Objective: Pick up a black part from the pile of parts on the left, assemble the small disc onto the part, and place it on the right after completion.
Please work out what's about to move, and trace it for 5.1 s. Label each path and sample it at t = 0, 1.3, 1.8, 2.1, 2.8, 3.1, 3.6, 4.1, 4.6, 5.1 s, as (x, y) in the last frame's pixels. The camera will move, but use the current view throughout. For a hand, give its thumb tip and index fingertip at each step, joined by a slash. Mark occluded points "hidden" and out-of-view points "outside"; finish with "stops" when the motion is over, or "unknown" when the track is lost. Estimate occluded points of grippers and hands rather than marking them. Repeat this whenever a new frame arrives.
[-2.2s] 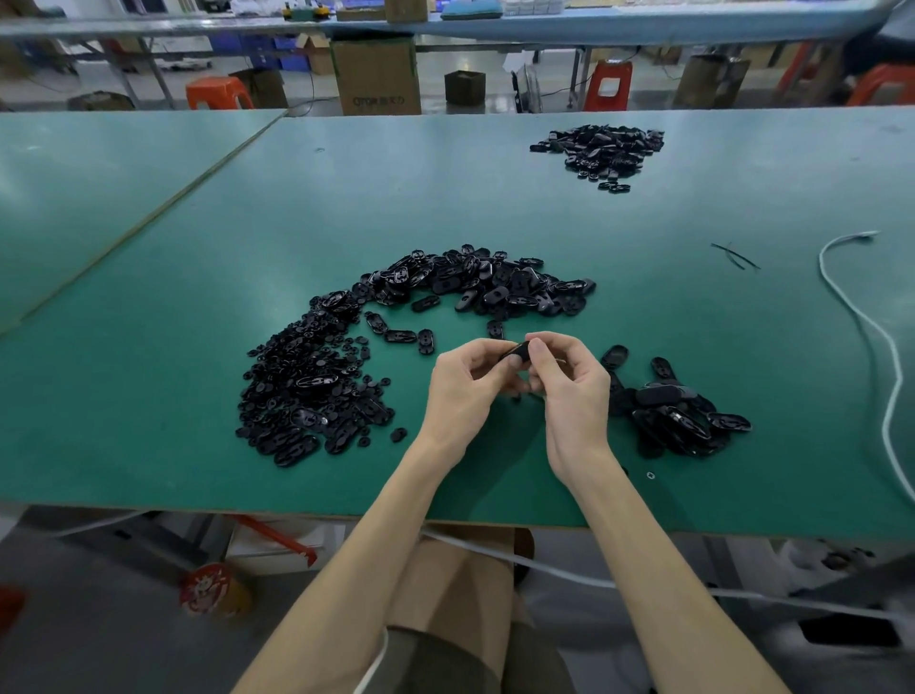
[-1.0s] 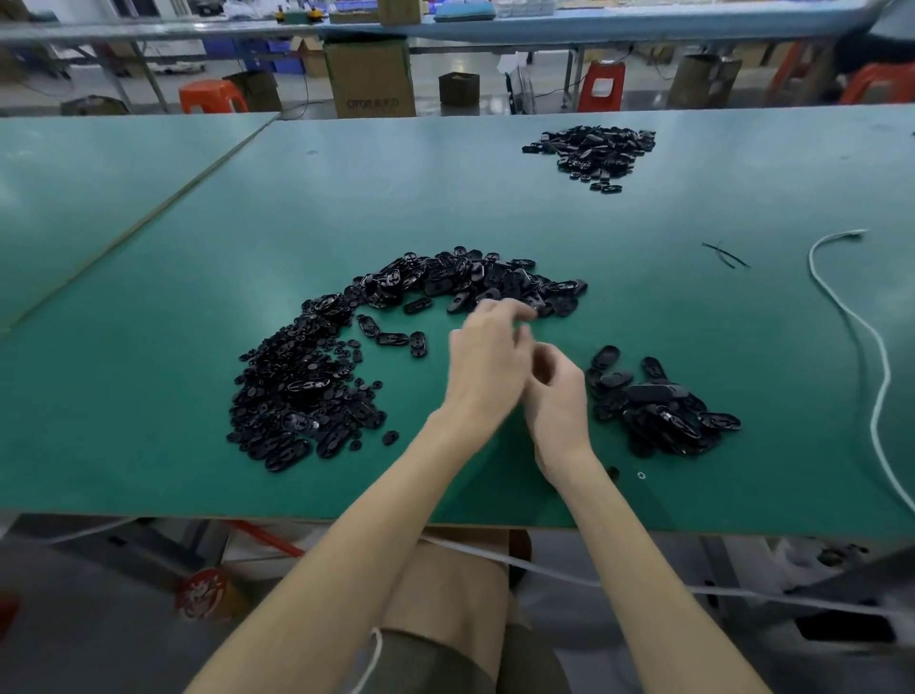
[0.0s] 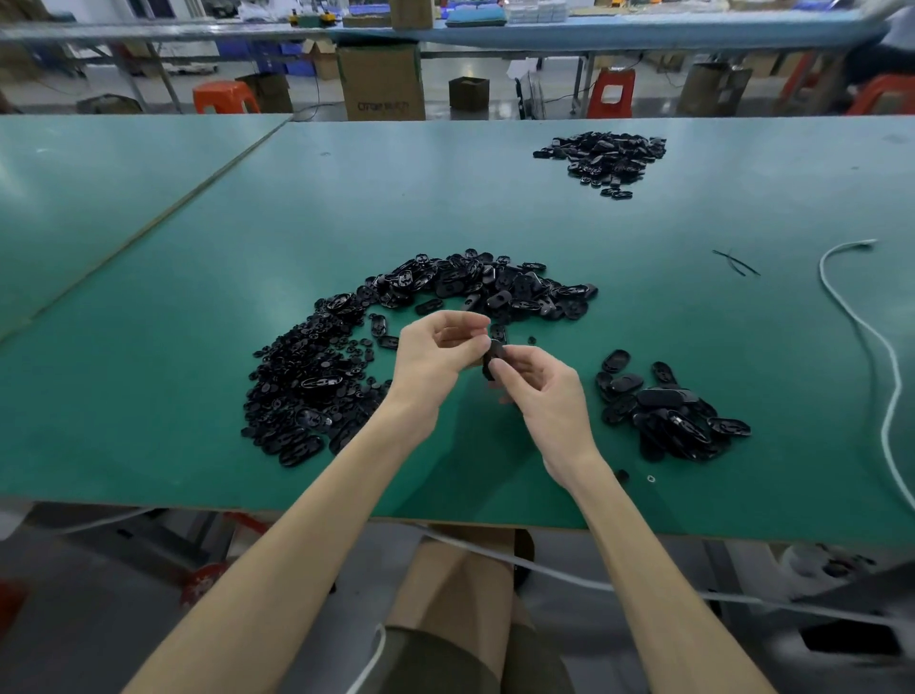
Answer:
black oval plastic part: (493, 358) (506, 356) (513, 350) (514, 348) (508, 354) (508, 359) (508, 360) (507, 361) (502, 359) (492, 351)
small black disc: hidden (482, 342) (502, 347) (500, 349) hidden hidden hidden hidden hidden hidden
left hand: (486, 346)/(486, 328) (479, 347)/(471, 337) (498, 359)/(497, 352) (496, 360)/(494, 351) (501, 364)/(496, 360) (502, 363)/(498, 360) (499, 364)/(496, 362) (501, 366)/(496, 364) (500, 364)/(500, 346) (493, 354)/(495, 335)
right hand: (495, 365)/(494, 357) (511, 360)/(510, 341) (521, 358)/(517, 331) (523, 357)/(521, 337) (518, 361)/(512, 345) (515, 359)/(515, 350) (516, 357)/(515, 351) (517, 358)/(514, 352) (519, 359)/(520, 353) (506, 359)/(510, 354)

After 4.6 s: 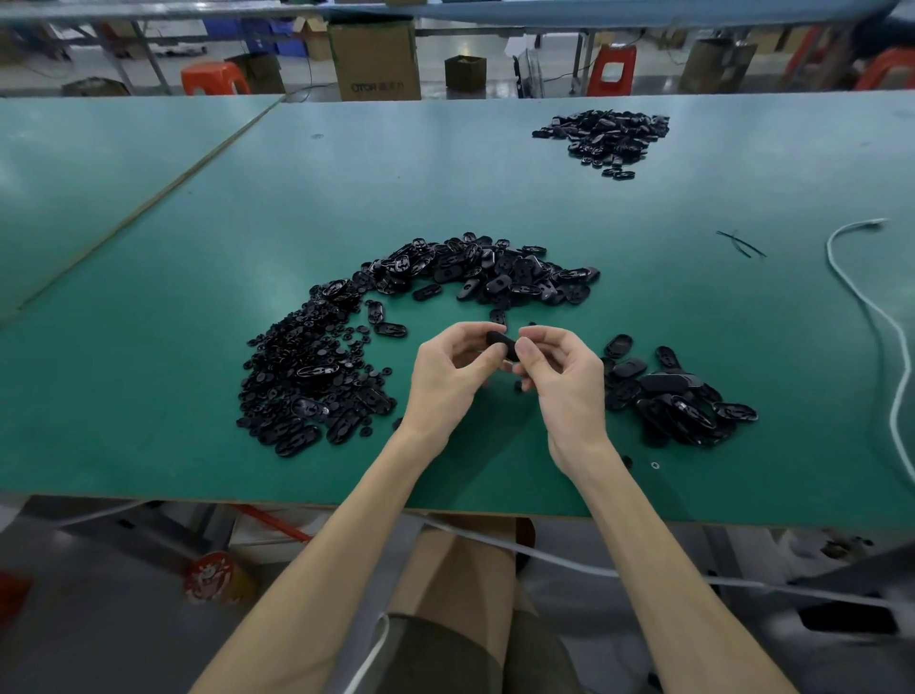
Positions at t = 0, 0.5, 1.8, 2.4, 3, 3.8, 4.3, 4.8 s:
black oval plastic part: (502, 345) (492, 337) (497, 355) (507, 353) (602, 346) (664, 384) stops
black oval plastic part: (390, 331) (390, 331) (390, 331) (390, 331) (390, 331) (435, 333) (465, 335) (491, 352)
left hand: (500, 350)/(500, 332) (493, 340)/(494, 321) (501, 360)/(510, 340) (507, 360)/(508, 340) (594, 347)/(610, 330) (412, 319)/(414, 307) (464, 321)/(466, 329) (482, 345)/(478, 344)
right hand: (520, 345)/(520, 339) (506, 345)/(510, 340) (511, 347)/(512, 350) (518, 343)/(517, 344) (561, 338)/(538, 332) (527, 355)/(513, 341) (522, 352)/(511, 340) (498, 354)/(498, 343)

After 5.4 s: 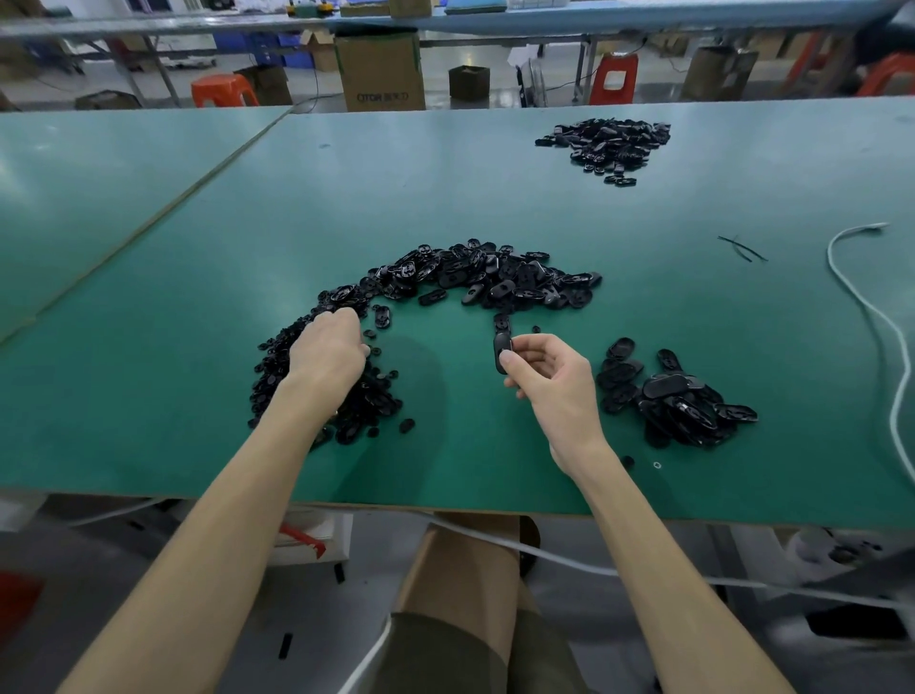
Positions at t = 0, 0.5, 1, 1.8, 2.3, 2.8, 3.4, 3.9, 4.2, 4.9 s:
small black disc: hidden hidden (433, 341) (494, 336) (501, 338) hidden hidden hidden hidden (491, 330)
left hand: (358, 342)/(350, 343) (383, 345)/(376, 345) (419, 335)/(430, 337) (487, 337)/(491, 336) (496, 342)/(498, 341) (504, 346)/(500, 346) (501, 347)/(498, 350) (502, 348)/(500, 351) (494, 341)/(495, 348) (486, 337)/(490, 344)
right hand: (505, 355)/(509, 349) (504, 356)/(508, 350) (508, 355)/(512, 349) (512, 355)/(519, 340) stops

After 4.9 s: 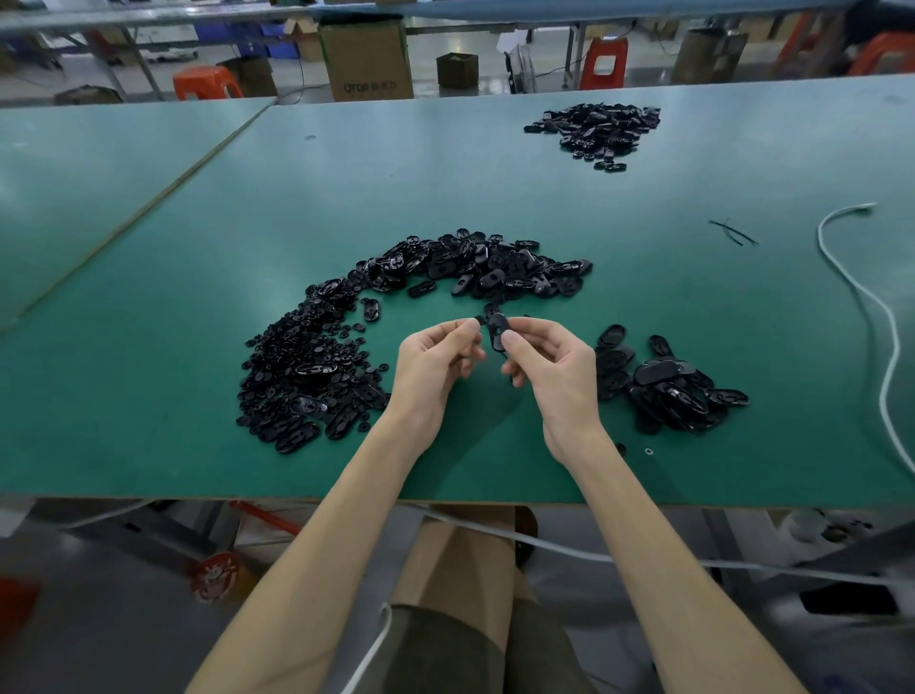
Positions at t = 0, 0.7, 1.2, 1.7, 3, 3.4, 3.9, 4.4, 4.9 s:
left hand: (476, 327)/(480, 335) (489, 337)/(491, 344) (488, 336)/(490, 343) (492, 341)/(483, 348) (486, 330)/(487, 336) (504, 347)/(503, 354) (505, 346)/(505, 349) (492, 349)/(499, 350) (489, 353)/(495, 351)

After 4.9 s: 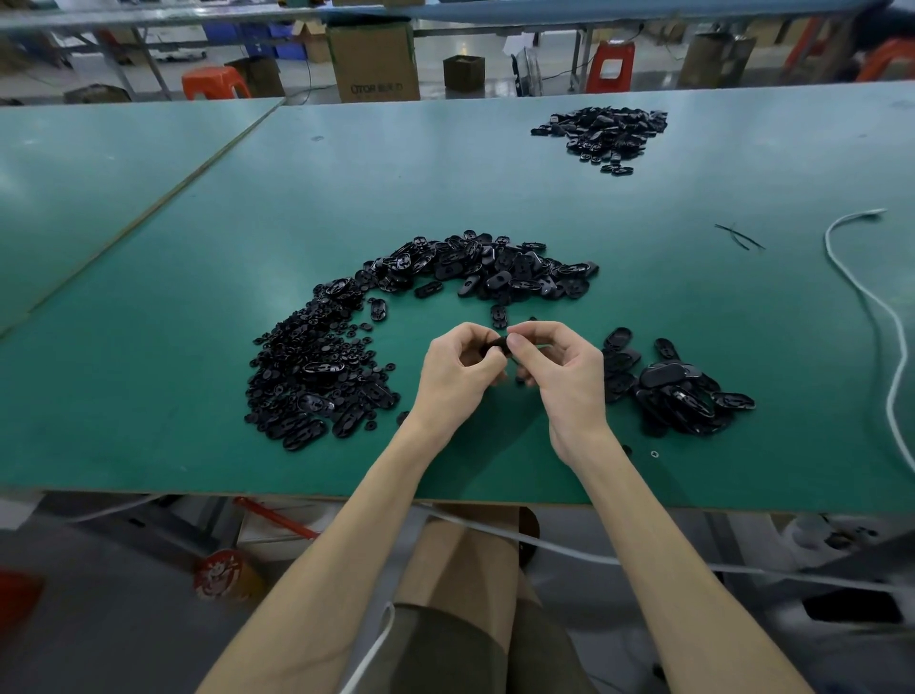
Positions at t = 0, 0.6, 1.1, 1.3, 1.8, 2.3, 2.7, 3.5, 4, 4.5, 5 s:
black oval plastic part: (499, 346) (509, 343) (510, 325) (568, 319) (631, 358) (624, 361) stops
black oval plastic part: (379, 310) (379, 310) (379, 310) (379, 310) (379, 310) hidden hidden (492, 349) stops
left hand: (495, 354)/(501, 352) (506, 350)/(512, 350) (506, 329)/(509, 325) (562, 327)/(566, 318) (634, 335)/(637, 334) (405, 308)/(420, 288) (370, 310)/(379, 320) (436, 334)/(437, 337) (364, 337)/(358, 336) (365, 337)/(354, 339) (377, 333)/(364, 336)
right hand: (511, 342)/(513, 335) (521, 337)/(521, 334) (534, 330)/(525, 323) (523, 348)/(513, 337) (560, 332)/(539, 326) (526, 348)/(517, 336) (525, 348)/(516, 337) (505, 346)/(502, 337) stops

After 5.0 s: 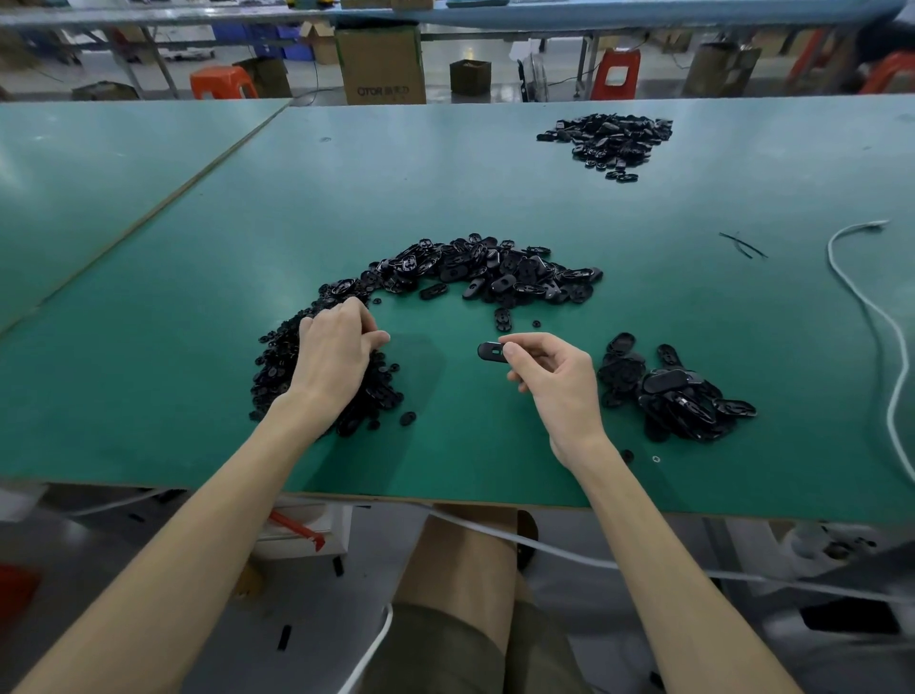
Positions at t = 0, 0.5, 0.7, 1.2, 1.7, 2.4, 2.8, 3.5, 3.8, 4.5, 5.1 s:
black oval plastic part: (496, 352) (501, 345) (504, 346) (508, 341) (508, 341) (505, 339) (514, 343) (499, 343) (498, 340) (508, 342) (511, 340)
left hand: (382, 334)/(369, 336) (493, 326)/(493, 332) (485, 334)/(489, 330) (492, 341)/(494, 338) (496, 345)/(494, 341) (497, 345)/(493, 345) (500, 346)/(504, 343) (494, 337)/(486, 333) (499, 342)/(491, 326) (506, 353)/(508, 328) (511, 352)/(508, 334)
right hand: (510, 349)/(503, 344) (517, 347)/(512, 340) (519, 345)/(514, 340) (524, 344)/(521, 336) (516, 349)/(513, 335) (511, 353)/(508, 338) (510, 352)/(521, 338) (494, 357)/(507, 338) (510, 343)/(514, 344) (520, 331)/(518, 343) (525, 328)/(521, 340)

